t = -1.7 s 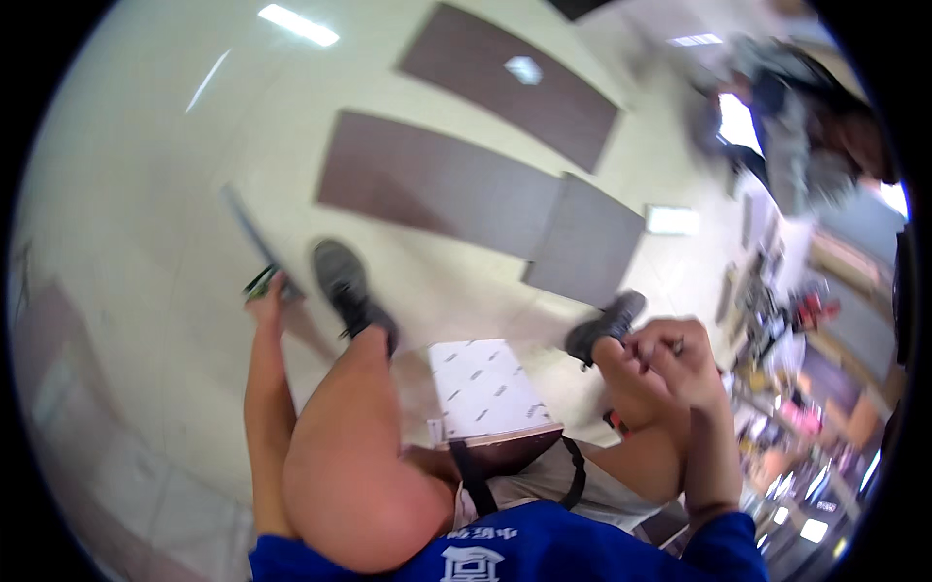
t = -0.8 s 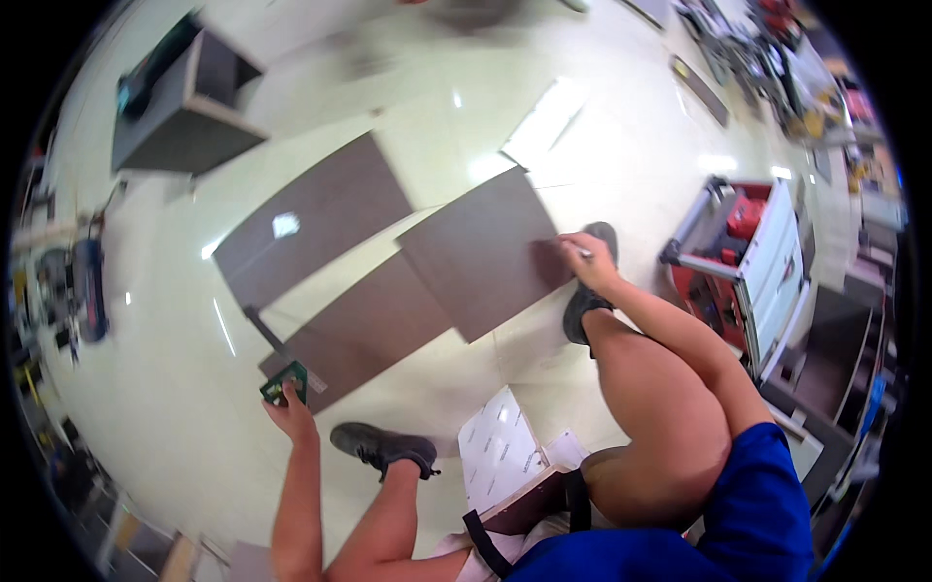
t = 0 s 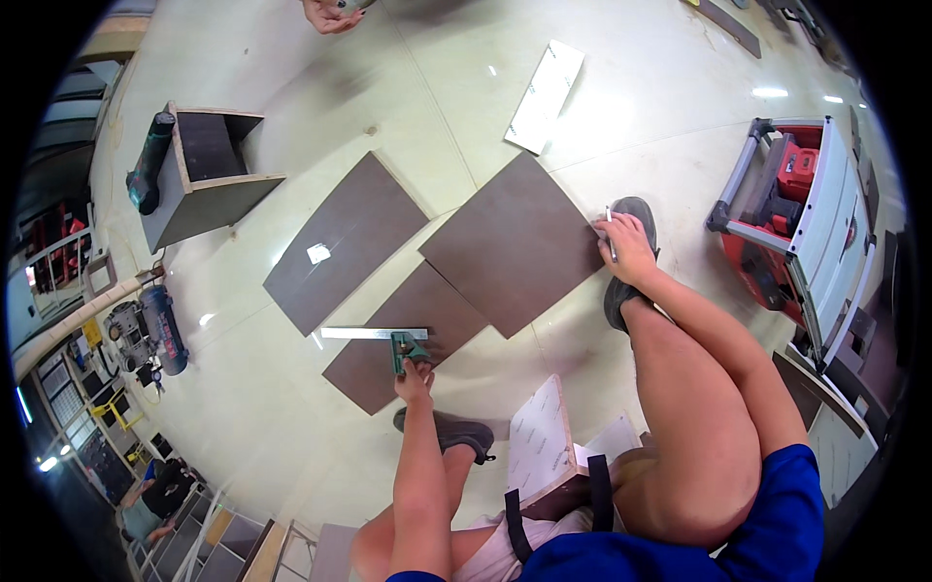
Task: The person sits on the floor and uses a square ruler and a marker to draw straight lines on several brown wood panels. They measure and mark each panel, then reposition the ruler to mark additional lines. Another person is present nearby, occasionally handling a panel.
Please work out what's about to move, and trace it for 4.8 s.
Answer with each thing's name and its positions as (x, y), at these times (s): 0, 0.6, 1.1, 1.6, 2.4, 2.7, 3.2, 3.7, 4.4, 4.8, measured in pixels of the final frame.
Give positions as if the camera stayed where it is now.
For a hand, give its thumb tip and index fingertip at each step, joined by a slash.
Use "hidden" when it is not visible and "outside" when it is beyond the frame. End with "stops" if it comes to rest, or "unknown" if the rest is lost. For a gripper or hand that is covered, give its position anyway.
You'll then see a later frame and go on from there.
combination square with green handle: (390, 336) (375, 339) (375, 339) (375, 339) (375, 339) (355, 355) (344, 366) (341, 399) (329, 444) (331, 445)
white marker pen: (610, 237) (617, 242) (617, 243) (620, 243) (610, 240) (614, 247) (594, 246) (625, 252) hidden hidden
left hand: (406, 358)/(411, 361) (507, 410)/(502, 409) (438, 294)/(403, 275) (445, 292)/(416, 272) (477, 326)/(438, 286) (409, 350)/(372, 355) (398, 351)/(385, 363) (382, 414)/(373, 406) (379, 433)/(370, 433) (382, 435)/(372, 434)
right hand: (606, 242)/(600, 224) (604, 241)/(608, 235) (604, 241)/(608, 236) (610, 241)/(612, 236) (598, 240)/(600, 235) (604, 246)/(606, 241) (582, 246)/(584, 241) (619, 256)/(616, 252) (588, 307)/(604, 289) (584, 308)/(602, 287)

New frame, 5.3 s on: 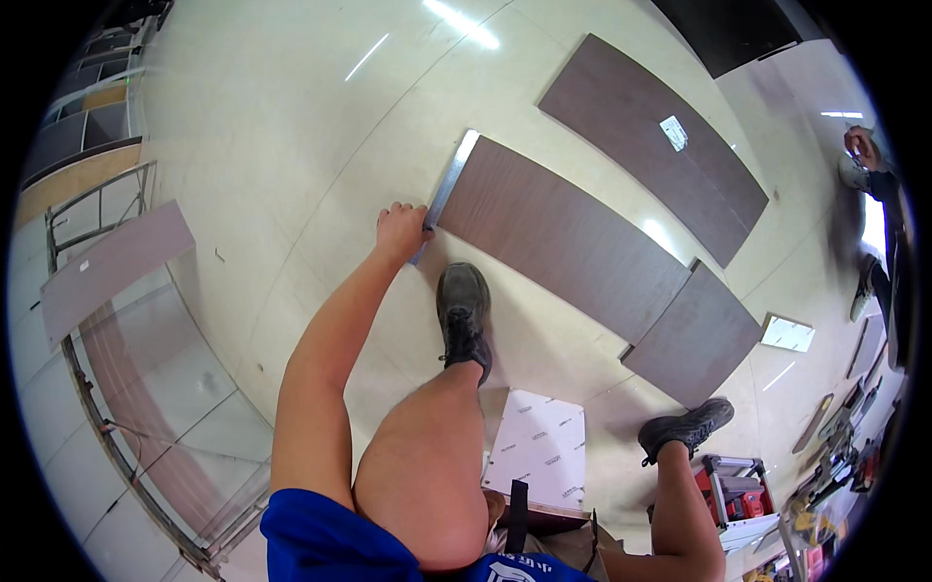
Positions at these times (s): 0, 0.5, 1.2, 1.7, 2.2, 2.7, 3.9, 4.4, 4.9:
combination square with green handle: (443, 194) (440, 198) (440, 197) (448, 193) (442, 199) (447, 197) (566, 248) stops
white marker pen: hidden hidden hidden hidden hidden hidden hidden (732, 420) (729, 400)
long brown wood panel: (568, 236) (568, 236) (568, 236) (568, 236) (568, 236) (568, 236) (583, 241) (583, 258) (532, 247)
left hand: (428, 237)/(420, 221) (429, 239)/(420, 222) (429, 239)/(421, 222) (437, 236)/(428, 220) (430, 240)/(421, 225) (436, 239)/(427, 224) (542, 203)/(553, 174) (606, 249)/(620, 218) (486, 183)/(446, 176)

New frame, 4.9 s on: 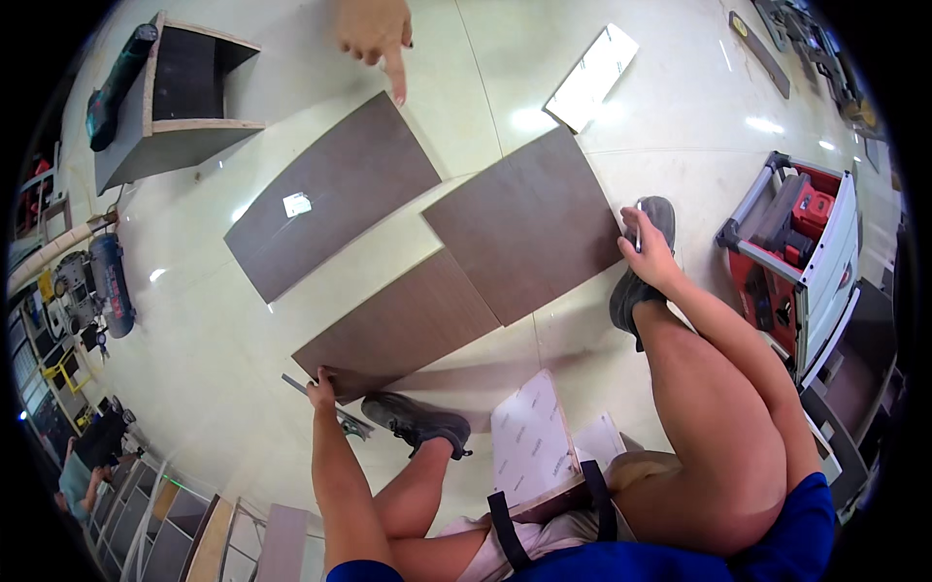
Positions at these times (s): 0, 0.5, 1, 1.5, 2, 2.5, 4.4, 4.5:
white marker pen: (638, 230) (633, 232) (639, 236) (642, 225) (833, 457) hidden (847, 389) (845, 394)
long brown wood panel: (405, 324) (391, 337) (400, 398) (447, 487) (535, 560) (615, 567) (615, 576) (615, 577)
left hand: (322, 360)/(313, 375) (294, 386)/(301, 394) (308, 496)/(272, 463) (395, 526)/(347, 473) (461, 508)/(422, 482) (547, 507)/(485, 473) (515, 518)/(458, 487) (516, 520)/(458, 488)
right hand: (623, 240)/(627, 210) (618, 246)/(623, 208) (627, 243)/(631, 213) (641, 233)/(642, 209) (813, 488)/(813, 463) unknown

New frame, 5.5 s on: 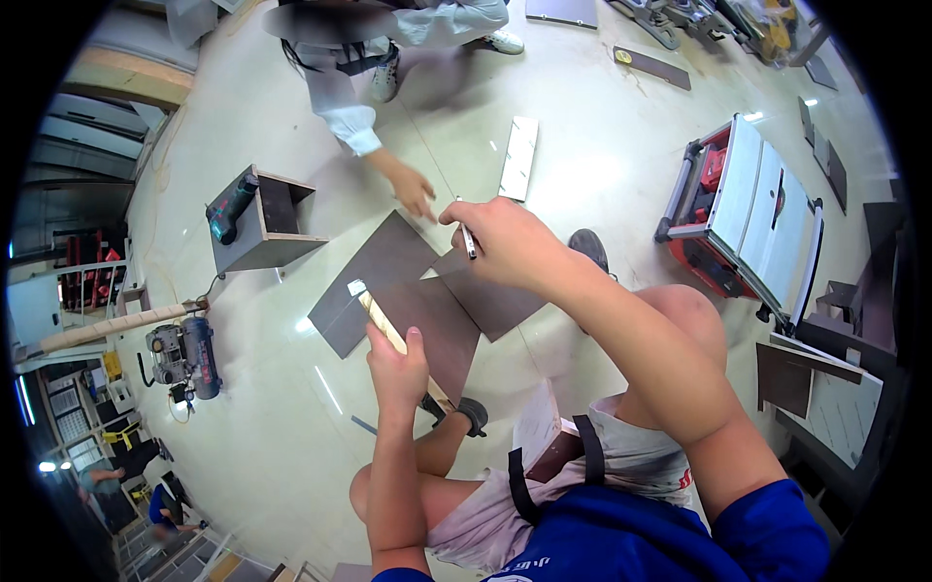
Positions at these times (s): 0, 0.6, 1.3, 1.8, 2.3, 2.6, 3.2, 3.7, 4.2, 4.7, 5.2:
white marker pen: (466, 234) (467, 239) (461, 239) (450, 232) (482, 264) (480, 248) (469, 257) (461, 239) (461, 231) stops
left hand: (411, 328)/(392, 317) (411, 334)/(387, 317) (409, 327)/(388, 312) (403, 330)/(381, 317) (422, 337)/(401, 334) (425, 338)/(406, 333) (413, 334)/(385, 321) stops
right hand: (466, 238)/(451, 223) (472, 247)/(451, 229) (472, 246)/(456, 232) (464, 239)/(453, 229) (466, 270)/(471, 263) (459, 253)/(468, 251) (456, 256)/(450, 248) (452, 243)/(454, 232) (450, 234)/(452, 225) (451, 233)/(454, 229) (460, 228)/(465, 234)

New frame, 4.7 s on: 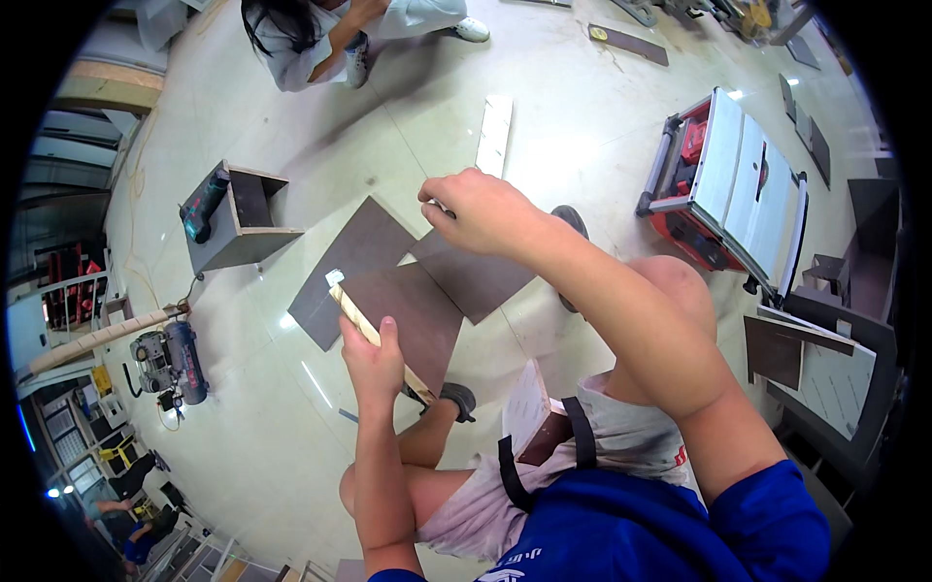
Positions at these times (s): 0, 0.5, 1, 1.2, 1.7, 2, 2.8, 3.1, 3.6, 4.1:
white marker pen: (443, 208) (448, 210) (446, 211) (414, 289) (384, 298) (367, 286) (361, 295) (368, 280) (378, 288) (406, 263)
long brown wood panel: (412, 317) (415, 318) (414, 321) (410, 334) (421, 357) (426, 358) (416, 351) (426, 349) (430, 348) (415, 328)
right hand: (432, 212)/(435, 208) (441, 206)/(447, 212) (427, 215)/(434, 210) (407, 289)/(424, 283) (380, 310)/(364, 293) (353, 297)/(339, 276) (354, 305)/(343, 290) (356, 294)/(347, 279) (368, 304)/(357, 285) (421, 305)/(421, 294)

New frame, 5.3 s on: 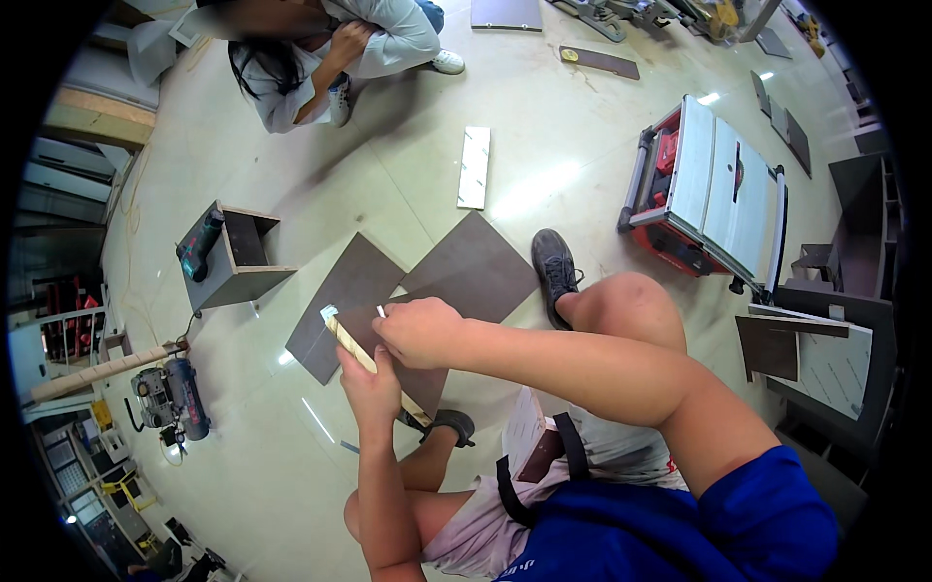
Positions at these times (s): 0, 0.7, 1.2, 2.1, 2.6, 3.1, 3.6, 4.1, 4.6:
white marker pen: (383, 313) (376, 278) (351, 243) (346, 300) (363, 275) (394, 279) (395, 315) (401, 330) (412, 345)
long brown wood panel: (409, 370) (384, 351) (391, 354) (403, 368) (393, 356) (400, 354) (403, 359) (387, 356) (387, 353)
right hand: (390, 346)/(396, 335) (368, 295)/(359, 288) (350, 271)/(316, 248) (376, 347)/(343, 313) (386, 317)/(369, 291) (421, 316)/(403, 300) (428, 354)/(411, 337) (435, 372)/(420, 356) (447, 381)/(432, 368)

